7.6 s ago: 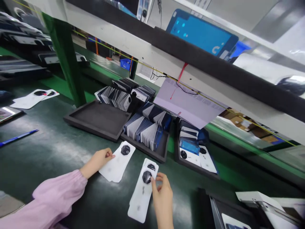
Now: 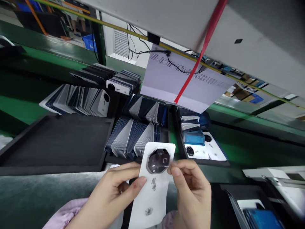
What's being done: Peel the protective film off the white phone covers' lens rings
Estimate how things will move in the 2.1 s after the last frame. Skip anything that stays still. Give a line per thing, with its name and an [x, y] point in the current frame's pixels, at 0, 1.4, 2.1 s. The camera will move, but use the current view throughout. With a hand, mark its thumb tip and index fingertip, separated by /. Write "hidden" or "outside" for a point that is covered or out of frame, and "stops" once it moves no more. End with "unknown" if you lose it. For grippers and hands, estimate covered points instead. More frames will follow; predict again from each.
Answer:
white phone back cover: [153, 184] [152, 197] [155, 227]
clear lens protective film: [163, 173] [160, 172] [158, 198]
left hand: [148, 176]/[158, 178] [145, 189]/[152, 202] outside/[131, 216]
right hand: [171, 165]/[170, 170] [164, 170]/[167, 175] [155, 195]/[158, 192]

